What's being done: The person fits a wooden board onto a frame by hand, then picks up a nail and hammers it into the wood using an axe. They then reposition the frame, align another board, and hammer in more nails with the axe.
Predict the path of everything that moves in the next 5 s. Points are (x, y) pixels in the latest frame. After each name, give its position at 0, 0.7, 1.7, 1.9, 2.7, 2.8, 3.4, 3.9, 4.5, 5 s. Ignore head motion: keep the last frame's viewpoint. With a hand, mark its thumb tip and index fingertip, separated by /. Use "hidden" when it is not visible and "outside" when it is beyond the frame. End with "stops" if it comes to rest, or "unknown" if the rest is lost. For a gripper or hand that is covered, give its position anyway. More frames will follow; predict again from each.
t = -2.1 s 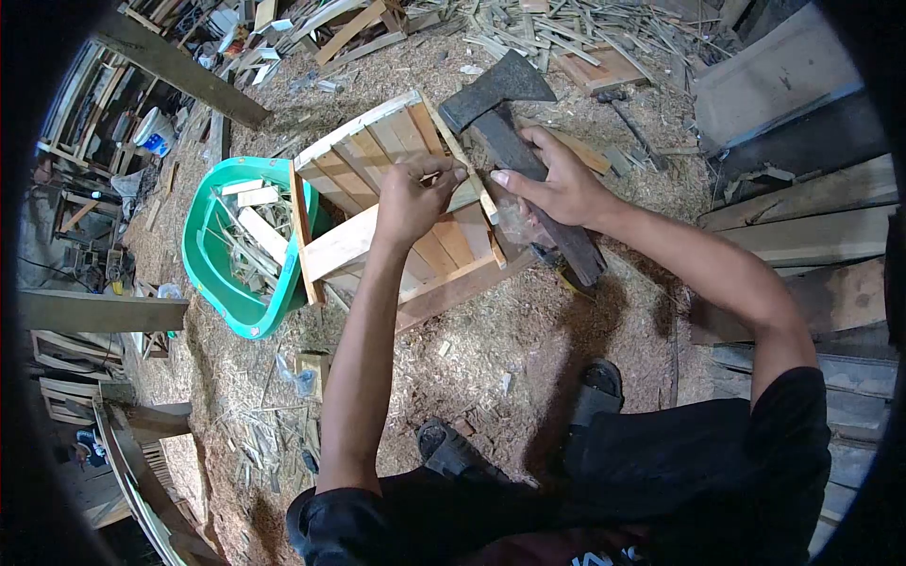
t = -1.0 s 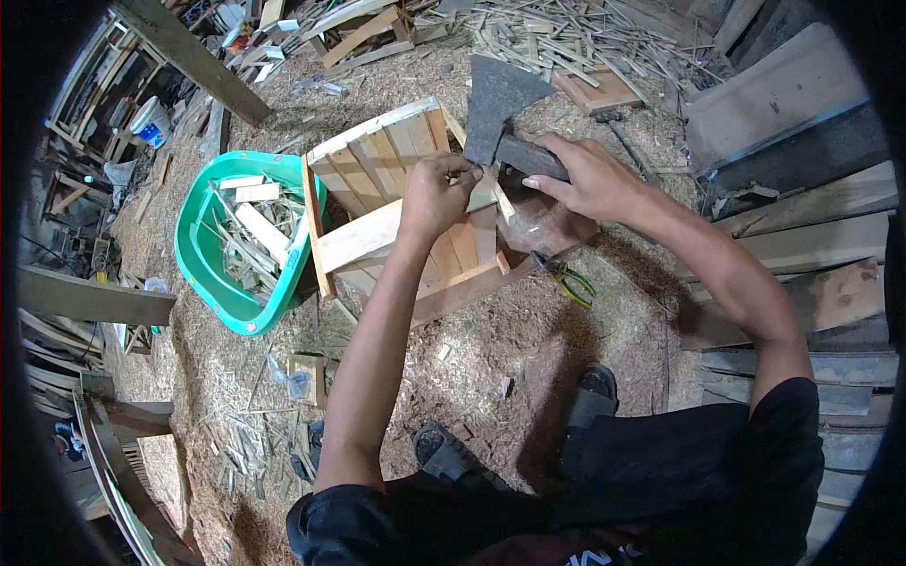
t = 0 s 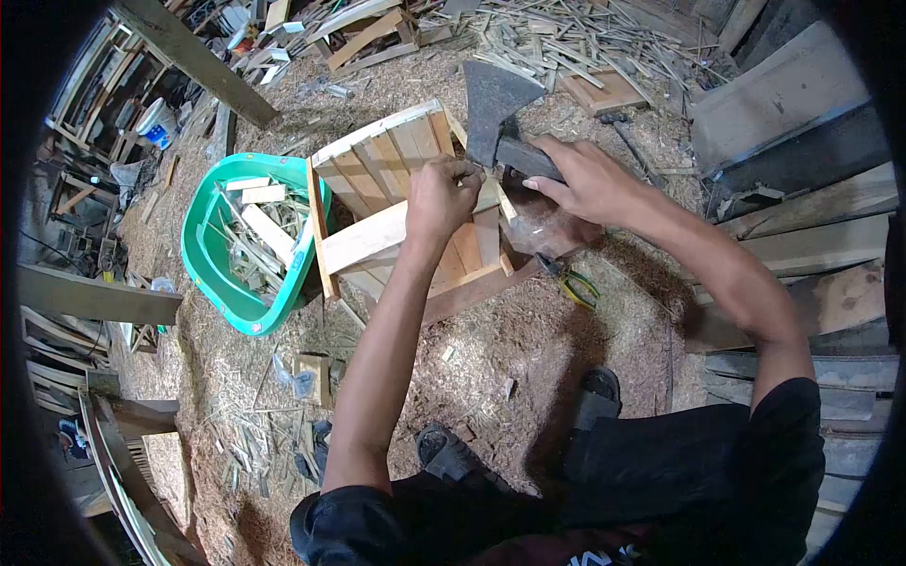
left hand: (476, 176)/(475, 173) (472, 178)/(475, 176) (469, 180)/(467, 170) (492, 197)/(476, 171) (500, 204)/(479, 183) (500, 199)/(479, 177) (499, 199)/(479, 182) (502, 202)/(481, 183) (500, 207)/(478, 181) (499, 201)/(472, 196)

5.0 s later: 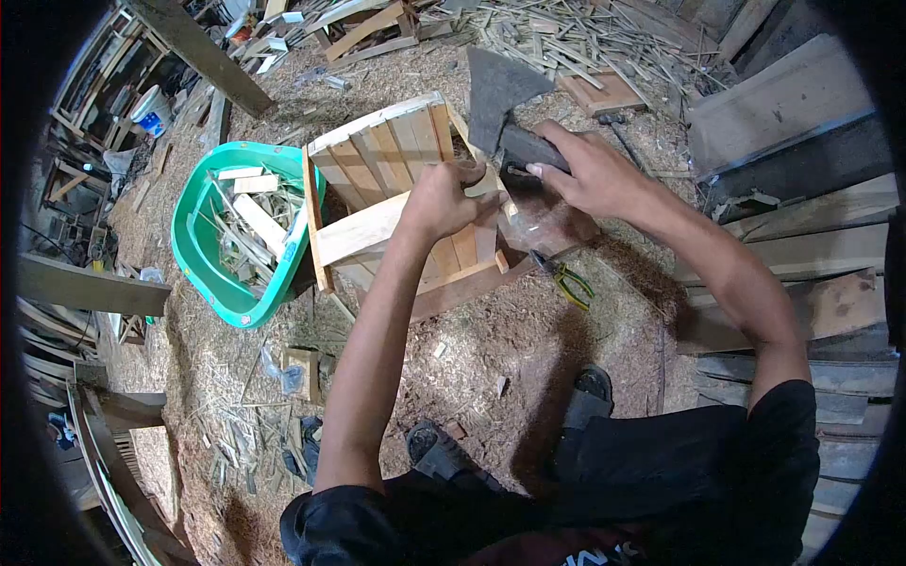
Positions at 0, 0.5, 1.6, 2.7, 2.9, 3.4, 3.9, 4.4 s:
left hand: (500, 196)/(473, 190) (499, 207)/(480, 180) (492, 211)/(476, 169) (500, 203)/(480, 177) (497, 207)/(480, 172) stops

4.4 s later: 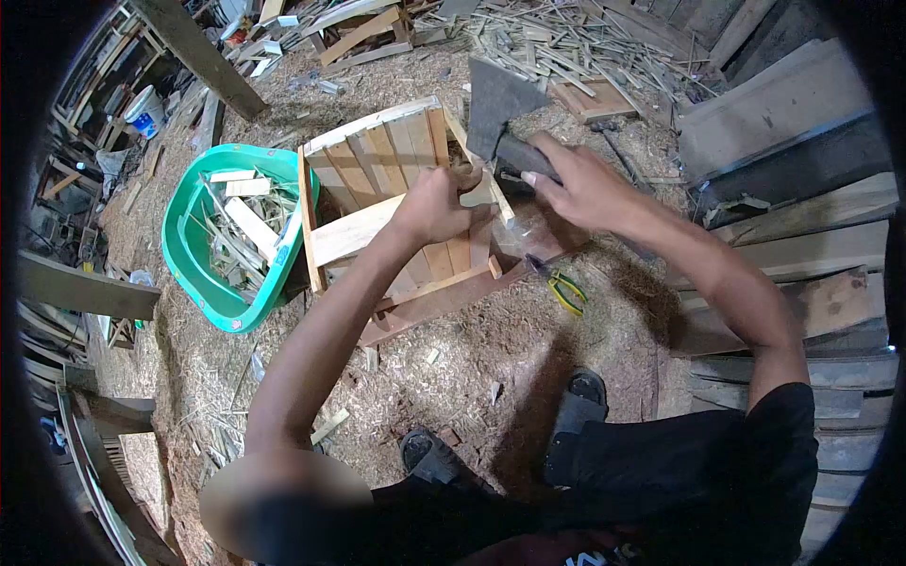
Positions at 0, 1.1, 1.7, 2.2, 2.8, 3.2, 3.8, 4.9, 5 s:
left hand: (491, 214)/(475, 170) (491, 213)/(474, 174) (490, 212)/(470, 183) (492, 213)/(473, 178) (492, 215)/(466, 194) (492, 214)/(463, 196) (492, 212)/(461, 197) (492, 210)/(469, 190) (490, 211)/(465, 190)

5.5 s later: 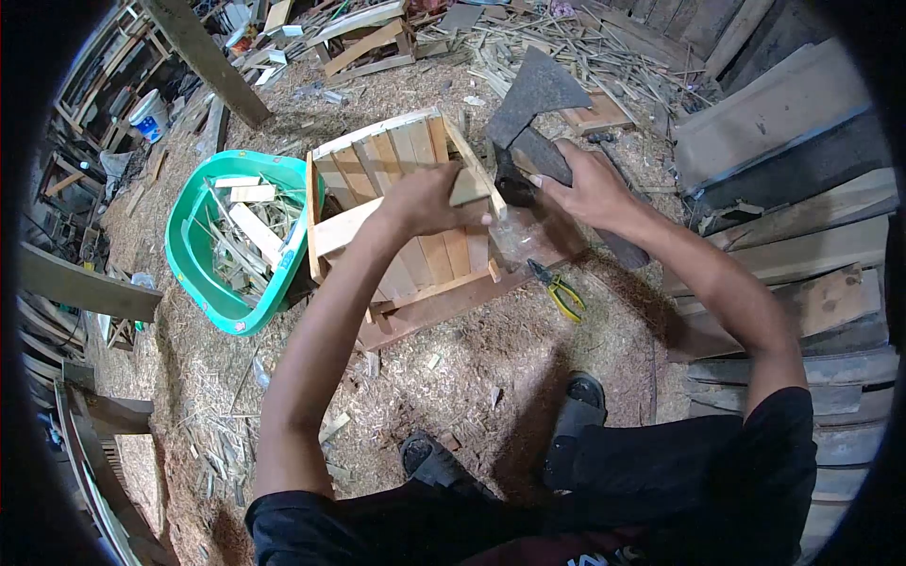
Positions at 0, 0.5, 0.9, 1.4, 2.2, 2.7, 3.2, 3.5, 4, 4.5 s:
axe with dark wooden handle: (535, 144) (531, 158) (540, 166) (552, 185) (547, 187) (547, 201) (550, 189) (548, 202) (549, 191) (556, 174)
slatted wooden frame: (402, 215) (400, 218) (406, 227) stops
left hand: (482, 222)/(455, 172) (471, 232)/(446, 193) (477, 257)/(454, 219) (498, 263)/(483, 206) (504, 257)/(472, 212) (504, 258)/(475, 210) (505, 256)/(473, 212) (507, 259)/(473, 215) (502, 257)/(474, 211) (503, 258)/(475, 206)
right hand: (541, 176)/(549, 151) (537, 186)/(542, 159) (545, 202)/(546, 170) (554, 214)/(558, 203) (550, 214)/(552, 196) (553, 226)/(553, 202) (556, 212)/(553, 185) (554, 223)/(555, 198) (551, 212)/(554, 193) (555, 200)/(556, 195)

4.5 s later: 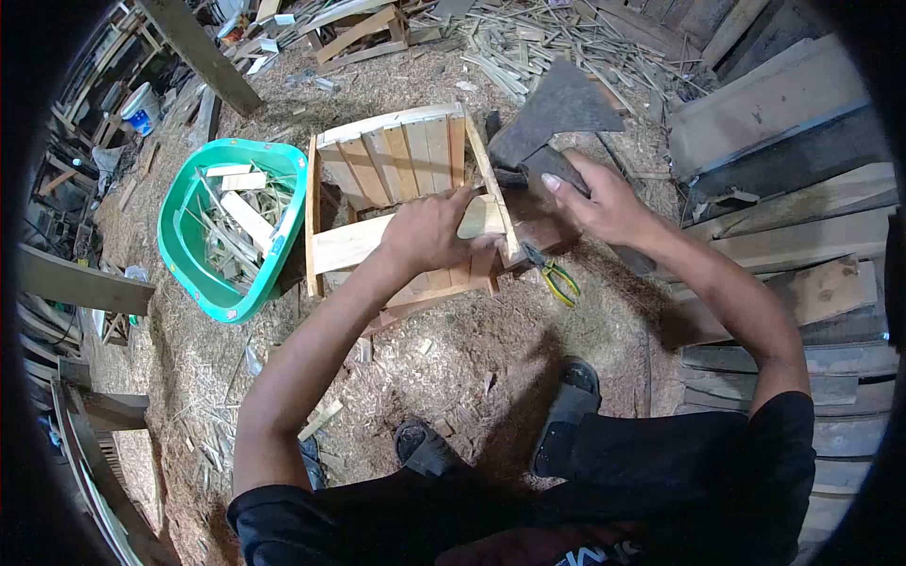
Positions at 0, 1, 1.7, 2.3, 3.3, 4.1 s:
axe with dark wooden handle: (549, 158) (539, 188) (557, 157) (542, 187) (546, 160) (536, 164)
left hand: (496, 242)/(468, 191) (497, 243)/(463, 198) (498, 242)/(465, 197) (498, 242)/(464, 201) (499, 243)/(463, 199) (494, 241)/(453, 205)
right hand: (548, 184)/(550, 180) (545, 207)/(543, 179) (551, 184)/(549, 156) (547, 207)/(552, 195) (541, 187)/(537, 165) (528, 189)/(529, 166)

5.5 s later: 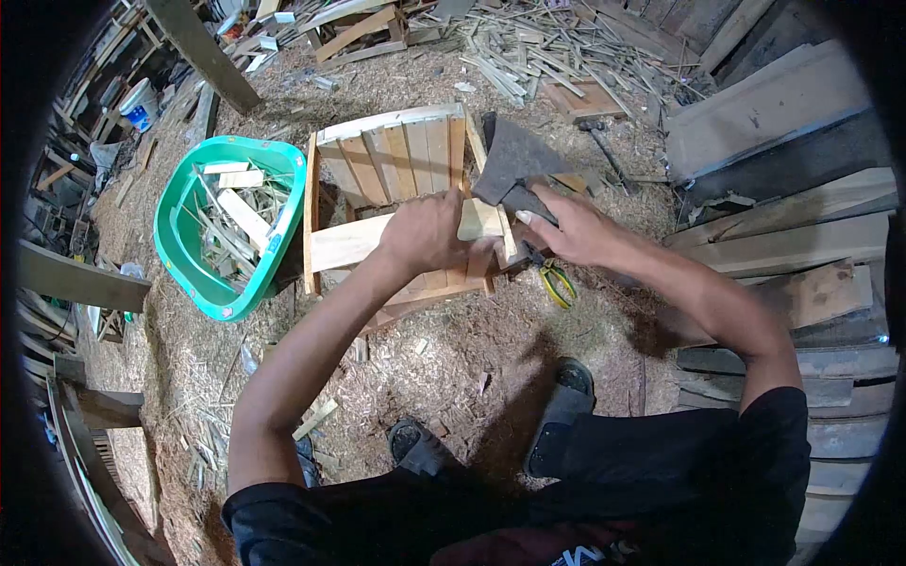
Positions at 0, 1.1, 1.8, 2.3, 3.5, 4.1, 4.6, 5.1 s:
axe with dark wooden handle: (525, 194) (557, 261) (537, 269) stops
left hand: (491, 243)/(451, 206) (397, 257)/(387, 200) (342, 270)/(323, 211) (337, 266)/(325, 225) (334, 273)/(320, 228) (327, 271)/(318, 225) (555, 290)/(558, 269) (519, 291)/(519, 277)
right hand: (525, 218)/(529, 200) (535, 263)/(558, 259) (431, 255)/(429, 196) (477, 249)/(468, 166) (482, 241)/(481, 176) (481, 243)/(474, 183) (578, 198)/(579, 187) (559, 266)/(558, 262)

